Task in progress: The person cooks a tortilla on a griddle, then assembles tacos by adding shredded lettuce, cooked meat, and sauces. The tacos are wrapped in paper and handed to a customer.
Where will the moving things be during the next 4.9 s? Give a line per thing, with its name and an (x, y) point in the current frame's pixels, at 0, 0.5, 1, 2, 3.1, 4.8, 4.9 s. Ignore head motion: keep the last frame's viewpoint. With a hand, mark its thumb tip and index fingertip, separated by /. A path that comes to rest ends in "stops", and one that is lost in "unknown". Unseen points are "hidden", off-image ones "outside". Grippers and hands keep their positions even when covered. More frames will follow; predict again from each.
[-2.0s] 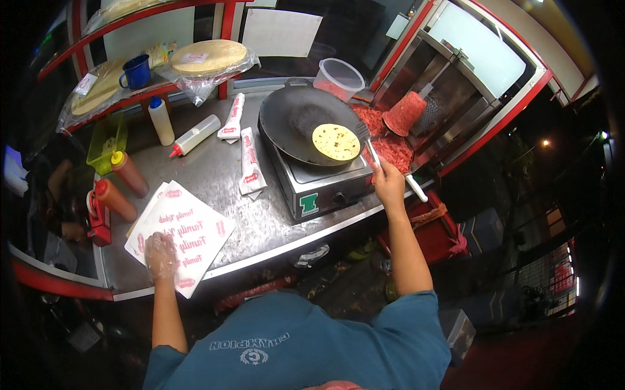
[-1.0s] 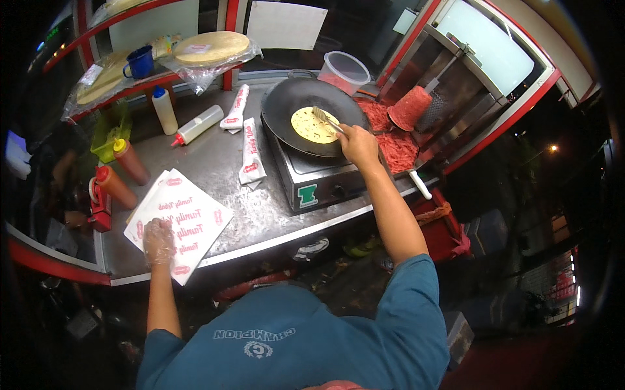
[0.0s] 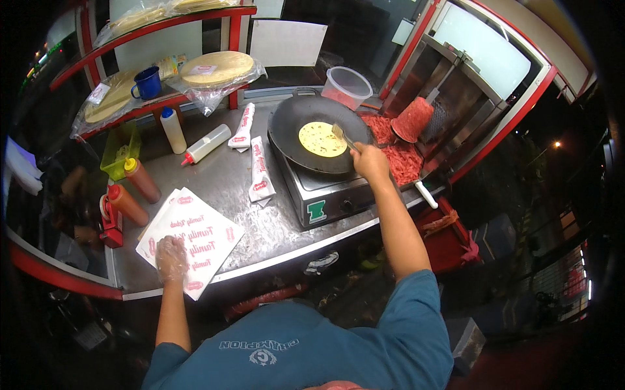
small round tortilla: (322, 138) (324, 140) (322, 139) (316, 135) (328, 134) (329, 117) (317, 139)
metal tongs: (347, 139) (349, 148) (356, 141) (338, 129) (383, 138) (354, 113) (367, 114)
left hand: (178, 241)/(174, 245) (176, 241)/(172, 245) (174, 242)/(172, 246) (174, 242)/(171, 247) (170, 243)/(167, 250) (217, 265)/(217, 245) (204, 259)/(209, 246)
right hand: (357, 144)/(361, 138) (357, 161)/(358, 150) (363, 158)/(364, 149) (353, 132)/(352, 138) (387, 147)/(387, 134) (371, 125)/(373, 119) (383, 125)/(382, 133)

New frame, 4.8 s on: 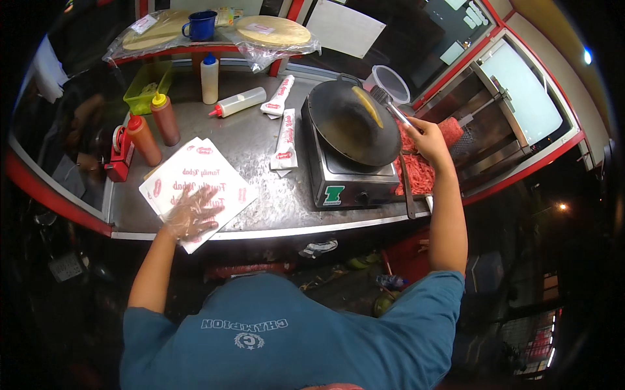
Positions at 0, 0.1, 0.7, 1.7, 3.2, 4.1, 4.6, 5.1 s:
small round tortilla: (368, 106) (351, 123) (211, 172) (198, 190) stops
metal tongs: (394, 109) (405, 114) (241, 171) (231, 166) (159, 65) (183, 155) (232, 181) (217, 210)
shredded lettuce portion: hidden hidden hidden hidden hidden (155, 154) (198, 188) (198, 193)
left hand: (218, 220)/(223, 201) (206, 211)/(214, 199) (164, 174)/(173, 168) (192, 142)/(181, 127) (159, 203)/(160, 205) (155, 201)/(154, 198) (190, 212)/(179, 185) (186, 197)/(185, 194)
right hand: (406, 125)/(409, 120) (417, 129)/(414, 136) (264, 177)/(268, 176) (241, 189)/(244, 172) (165, 78)/(162, 72) (207, 166)/(200, 156) (250, 204)/(249, 184) (236, 230)/(236, 211)

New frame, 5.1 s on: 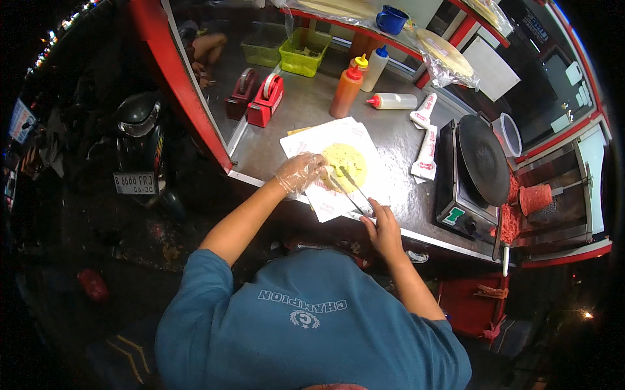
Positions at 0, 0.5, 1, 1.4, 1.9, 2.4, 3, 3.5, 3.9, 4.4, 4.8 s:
metal tongs: (353, 193) (358, 183) (351, 170) (360, 171) (360, 175) (388, 196) (510, 206) (501, 180) (494, 163) (498, 159) (362, 183)
pale lettuce piece: (327, 172) (324, 156) (324, 150) (330, 150) (319, 145) (311, 37) hidden hidden hidden hidden hidden
portion of sliced red meat: hidden hidden hidden hidden hidden hidden hidden hidden (495, 158) (496, 145) (335, 176)
left hand: (323, 169)/(320, 165) (317, 150)/(320, 146) (311, 139)/(319, 140) (329, 153)/(329, 147) (325, 142)/(324, 139) (287, 36)/(285, 36) (342, 178)/(342, 171) (367, 197)/(362, 194) (357, 206)/(352, 202) (294, 172)/(284, 145) (327, 190)/(316, 144)
right hand: (365, 217)/(372, 200) (370, 209)/(367, 200) (365, 193)/(367, 185) (373, 193)/(372, 183) (375, 198)/(377, 190) (383, 213)/(389, 203) (503, 219)/(504, 212) (496, 178)/(493, 176) (489, 172)/(488, 170) (502, 176)/(499, 177) (381, 204)/(382, 187)

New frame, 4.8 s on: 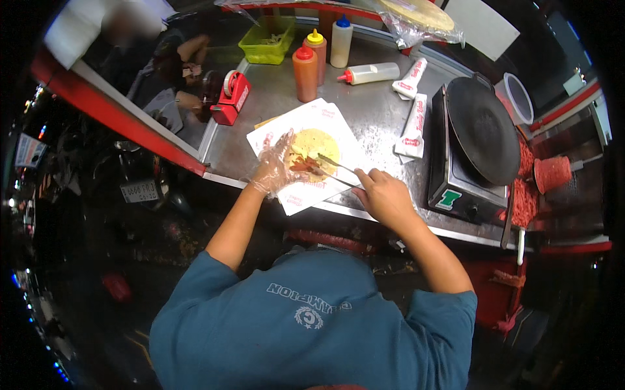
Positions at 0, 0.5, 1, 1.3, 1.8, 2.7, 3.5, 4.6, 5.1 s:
metal tongs: (334, 171) (498, 158) (508, 136) (501, 132) (518, 136) (350, 177) (512, 156) (497, 132) (427, 181)
portion of sliced red meat: hidden hidden hidden hidden (522, 131) (317, 164) stops
left hand: (306, 180)/(290, 133) (273, 147)/(266, 129) (236, 133)/(233, 124) (230, 133)/(229, 128) (218, 149)/(218, 135) (293, 182)/(291, 172) (250, 128)/(247, 119) (269, 176)/(265, 170) (291, 187)/(282, 179)
right hand: (357, 193)/(358, 174) (490, 194)/(492, 178) (503, 145)/(499, 143) (491, 139)/(488, 135) (516, 145)/(514, 142) (362, 205)/(363, 179) (508, 163)/(506, 166) (500, 155)/(501, 142) (423, 210)/(427, 200)

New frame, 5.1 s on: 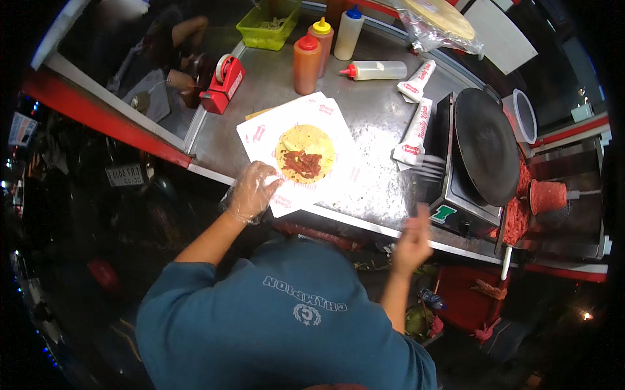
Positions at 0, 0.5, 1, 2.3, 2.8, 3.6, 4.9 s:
orange sauce bottle with red cap: (307, 64) (307, 64) (402, 171) (366, 151) (280, 59) stops
white sauce bottle with red cap: (375, 70) (375, 70) (375, 70) (375, 70) (385, 72) (403, 157) (336, 134)
left hand: (281, 182)/(271, 174) (296, 83)/(277, 69) (316, 233)/(347, 184) (288, 165)/(312, 183) (293, 58)/(275, 33) (277, 192)/(280, 179) (224, 236)/(222, 233)
right hand: (416, 220)/(421, 209) (520, 197)/(526, 196) (421, 162)/(403, 144) (343, 148)/(364, 132) (364, 68)/(376, 54) (398, 167)/(410, 146) (343, 121)/(358, 108)

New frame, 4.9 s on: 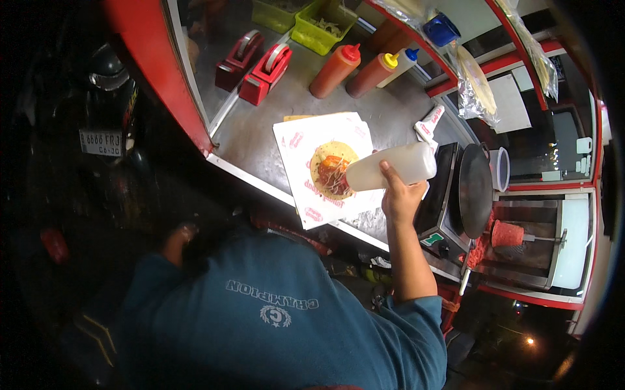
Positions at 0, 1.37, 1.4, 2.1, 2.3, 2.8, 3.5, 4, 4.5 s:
small round tortilla: (334, 171) (334, 171) (334, 171) (334, 171) (334, 171) (334, 171) (341, 164) (342, 175) (332, 199)
printed wrapping paper sheet: (327, 170) (327, 170) (327, 170) (327, 170) (327, 170) (327, 170) (329, 170) (324, 169) (304, 213)
white sauce bottle with red cap: (389, 169) (409, 101) stops
dark red sauce bottle with yellow cap: (372, 75) (403, 110) (406, 130) (415, 178) (401, 156) (390, 89) stops
left hand: (200, 229)/(197, 225) (391, 115)/(400, 95) (388, 140)/(406, 122) (303, 161)/(302, 155) (309, 160)/(308, 156) (312, 167)/(322, 162) (321, 164)/(329, 159) (326, 176)/(337, 163) (315, 204)/(327, 193)
right hand: (394, 158)/(405, 149) (400, 146)/(378, 135) (406, 152)/(381, 138) (401, 163)/(404, 159) (405, 141)/(397, 138) (396, 91)/(385, 79) (359, 135)/(364, 132) (357, 135)/(369, 132) (313, 236)/(314, 223)

